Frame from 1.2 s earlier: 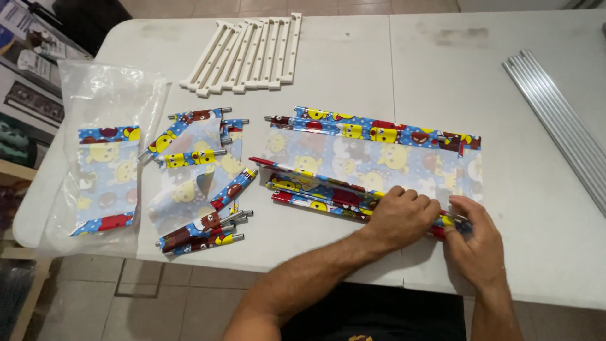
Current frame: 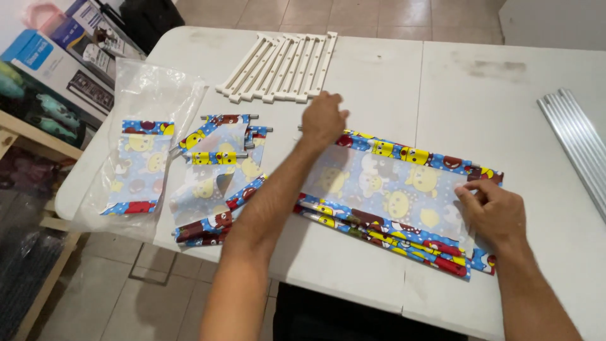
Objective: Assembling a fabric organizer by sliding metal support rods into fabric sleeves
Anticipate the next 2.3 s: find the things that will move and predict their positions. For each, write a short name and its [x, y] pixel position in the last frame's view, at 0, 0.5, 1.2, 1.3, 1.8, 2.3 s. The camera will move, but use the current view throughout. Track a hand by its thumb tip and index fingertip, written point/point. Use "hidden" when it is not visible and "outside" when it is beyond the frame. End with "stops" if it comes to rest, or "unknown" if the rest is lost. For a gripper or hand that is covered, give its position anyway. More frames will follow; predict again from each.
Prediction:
white plastic connector bar with holes: [324, 64] [339, 78] [512, 196] [510, 199] [512, 202] [563, 228]
left hand: [350, 111]/[342, 101] [336, 91]/[329, 101] [421, 209]/[416, 202] [417, 212]/[415, 201] [417, 215]/[419, 208] [423, 172]/[432, 160]
right hand: [461, 190]/[465, 189] [460, 189]/[463, 187] [550, 184]/[516, 176] [580, 188]/[530, 180] [576, 192]/[527, 186] [569, 189]/[592, 164]

